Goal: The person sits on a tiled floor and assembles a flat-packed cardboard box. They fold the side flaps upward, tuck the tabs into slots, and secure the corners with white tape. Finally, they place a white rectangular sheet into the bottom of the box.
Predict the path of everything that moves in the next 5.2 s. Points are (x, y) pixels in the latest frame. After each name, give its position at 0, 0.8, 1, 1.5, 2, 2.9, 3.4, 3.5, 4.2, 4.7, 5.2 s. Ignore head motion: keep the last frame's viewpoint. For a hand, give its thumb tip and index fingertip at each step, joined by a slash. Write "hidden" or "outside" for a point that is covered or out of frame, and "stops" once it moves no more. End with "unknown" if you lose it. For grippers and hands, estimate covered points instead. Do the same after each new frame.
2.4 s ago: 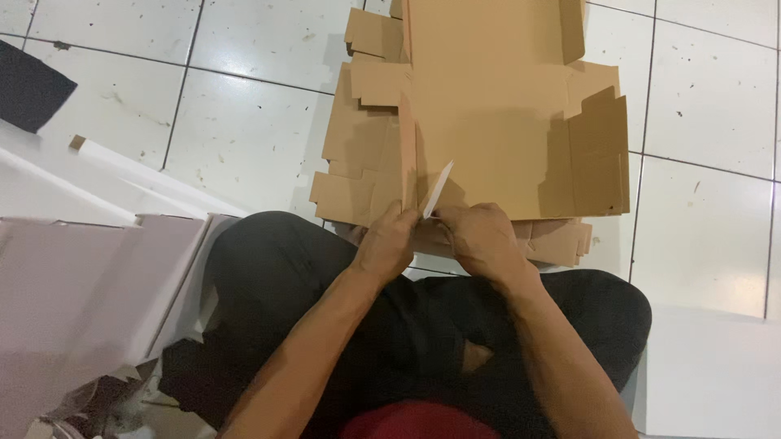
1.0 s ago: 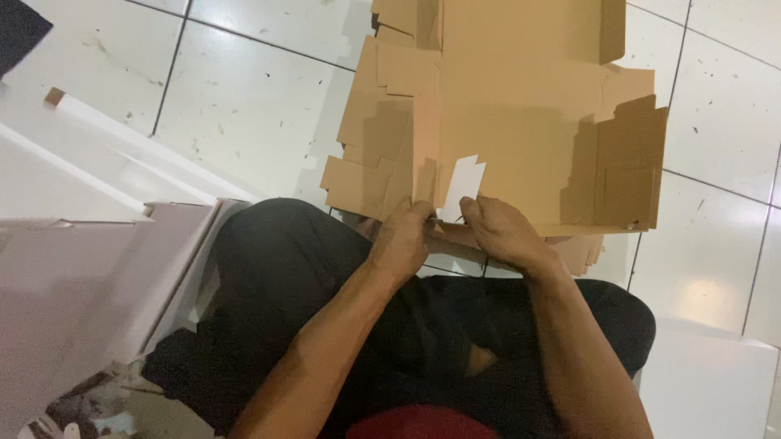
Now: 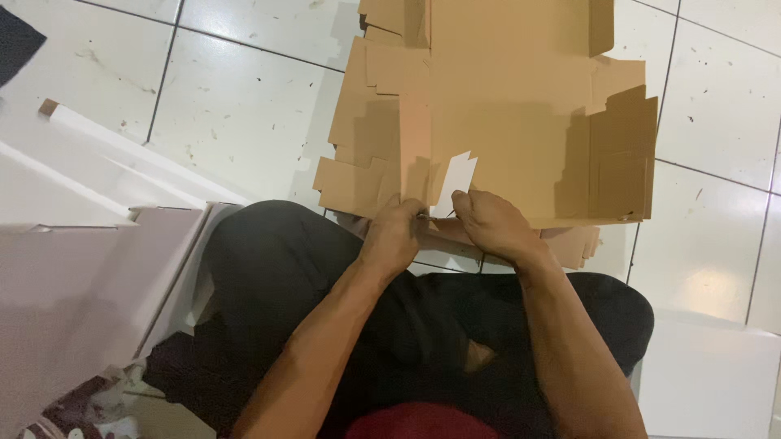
brown cardboard box with hinged lid: (512, 98) (515, 97) (515, 95) (515, 94) (516, 94) (525, 93) (527, 93) (526, 93) (530, 90) stops
left hand: (411, 222)/(425, 214) (419, 227)/(431, 223) (426, 228)/(435, 222) (418, 228)/(428, 225) (427, 224)/(440, 218) (436, 220)/(445, 184) (437, 225)/(443, 213) (440, 221)/(451, 207) stops
right hand: (451, 190)/(459, 221) (445, 192)/(450, 214) (446, 188)/(444, 209) (451, 180)/(444, 210) (447, 186)/(445, 217) (452, 192)/(455, 210) (459, 178)/(459, 203) (460, 179)/(459, 203) (477, 225)/(466, 204) (470, 234)/(463, 216) (473, 220)/(456, 213)

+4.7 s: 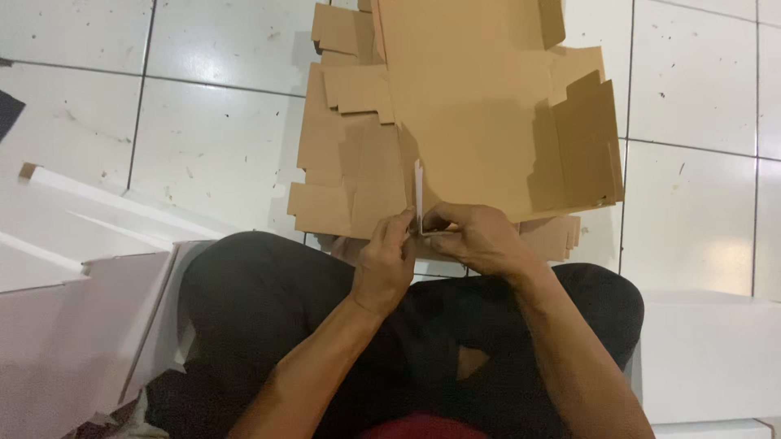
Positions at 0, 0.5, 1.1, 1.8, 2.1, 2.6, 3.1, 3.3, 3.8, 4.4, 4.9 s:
brown cardboard box with hinged lid: (472, 90) (470, 92) (471, 91) (478, 88) (479, 84) (468, 100) (464, 104) (464, 101) (460, 97) stops
left hand: (408, 235)/(413, 212) (407, 236)/(415, 212) (416, 242)/(417, 210) (429, 242)/(431, 210) (430, 215)/(419, 200) (374, 222)/(363, 183) (372, 201)/(359, 171) (377, 203)/(364, 161) (402, 156)/(388, 136) (331, 80)/(296, 67) (343, 65)/(327, 52)
right hand: (433, 241)/(424, 224) (432, 227)/(418, 222) (426, 221)/(423, 221) (453, 225)/(465, 231) (456, 227)/(456, 227) (466, 234)/(464, 214) (553, 222)/(554, 222) (548, 230)/(552, 232) (545, 205)/(542, 197) (607, 110)/(600, 118) (562, 102)/(585, 109)

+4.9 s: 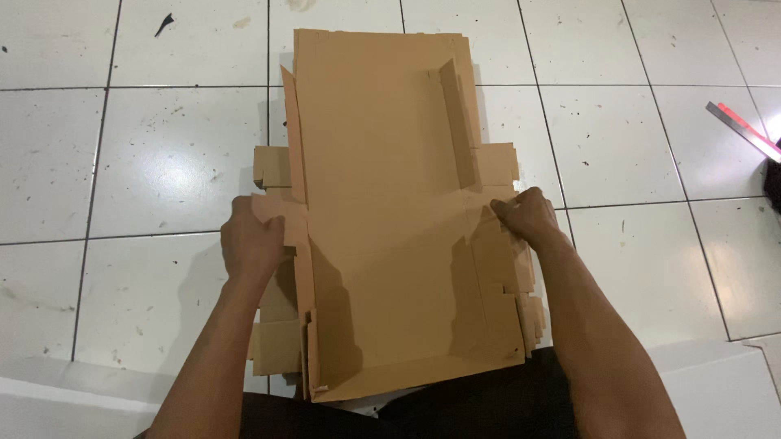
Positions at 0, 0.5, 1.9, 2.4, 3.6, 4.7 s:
brown cardboard box with hinged lid: (393, 217) (392, 215) (409, 285) (406, 277) (399, 275) (399, 282)
left hand: (273, 221)/(257, 209) (331, 222)/(321, 190) (314, 354)/(305, 350) (315, 356)/(319, 325) (497, 284)/(477, 296) (515, 290)/(504, 289)
right hand: (491, 204)/(515, 202) (487, 190)/(515, 181) (504, 361)/(500, 332) (485, 341)/(485, 304) (533, 311)/(541, 285) (528, 276)/(517, 277)

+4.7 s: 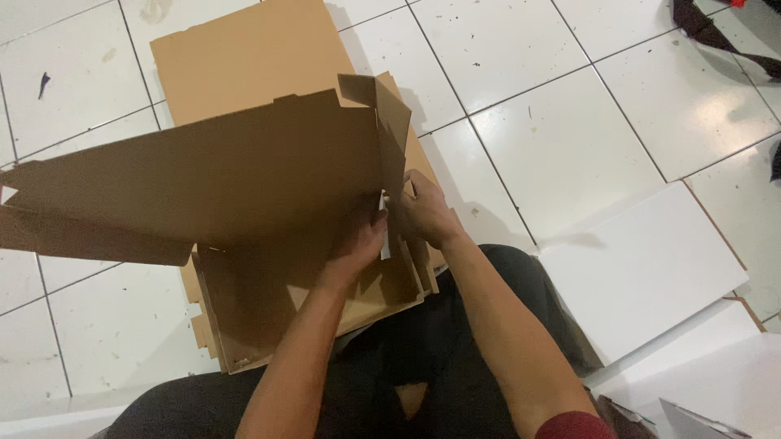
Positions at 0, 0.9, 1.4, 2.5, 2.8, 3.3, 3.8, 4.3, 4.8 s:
brown cardboard box with hinged lid: (275, 232) (288, 222) (286, 213) (288, 214) (286, 214) (288, 216) (289, 209) stops
left hand: (386, 203)/(385, 207) (396, 216)/(395, 212) (395, 236)/(389, 221) (389, 229)/(386, 208) (388, 236)/(385, 212) (386, 232)/(386, 209) (398, 230)/(391, 232) stops
right hand: (396, 187)/(394, 192) (406, 193)/(402, 197) (402, 190)/(397, 194) (408, 193)/(407, 189) (412, 193)/(409, 188) (406, 191)/(404, 190) (400, 177)/(398, 185) (407, 178)/(397, 198) (397, 182)/(404, 192)

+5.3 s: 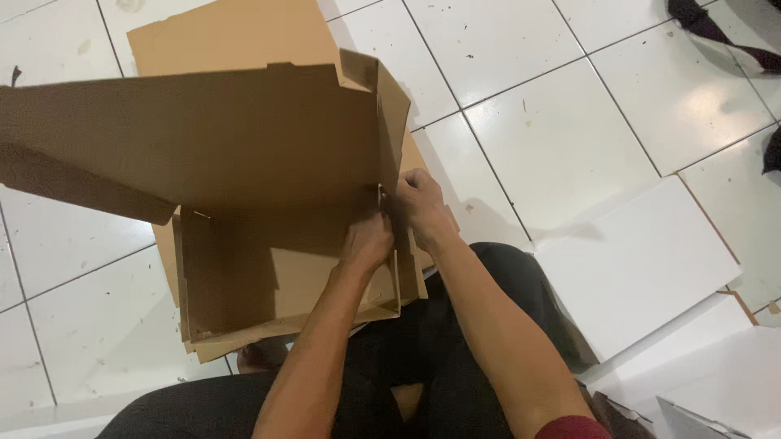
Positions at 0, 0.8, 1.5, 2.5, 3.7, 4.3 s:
brown cardboard box with hinged lid: (276, 210) (277, 210) (278, 199) (280, 184) (279, 181) (272, 172)
left hand: (385, 222)/(385, 236) (385, 218)/(384, 220) (381, 197)/(380, 182) (386, 202)/(386, 188) (372, 190)/(376, 192) (362, 272)/(366, 231)
right hand: (389, 180)/(394, 190) (387, 187)/(389, 189) (381, 188)/(384, 188) (384, 186)/(386, 186) (381, 170)/(377, 168) (369, 172)/(365, 173)

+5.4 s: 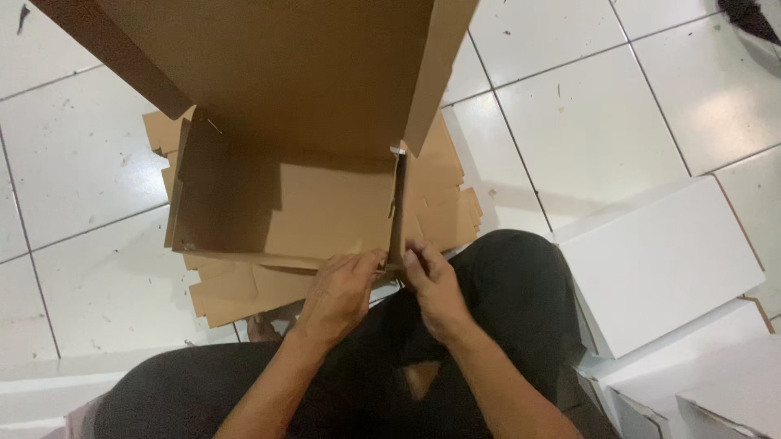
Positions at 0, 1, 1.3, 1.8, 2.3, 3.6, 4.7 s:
brown cardboard box with hinged lid: (299, 140) (274, 158) (273, 171) (322, 160) (311, 158) (319, 159) (326, 156)
left hand: (372, 275)/(384, 258) (326, 275)/(324, 234) (224, 263)/(190, 252) (241, 253)/(224, 236) (239, 250)/(218, 224) (221, 230)/(222, 215) (223, 225)/(228, 214)
right hand: (404, 254)/(397, 238) (396, 212)/(405, 226) (380, 216)/(398, 213) (443, 184)/(453, 179) (372, 204)/(374, 189) (250, 245)/(268, 248) (257, 243)/(276, 252)

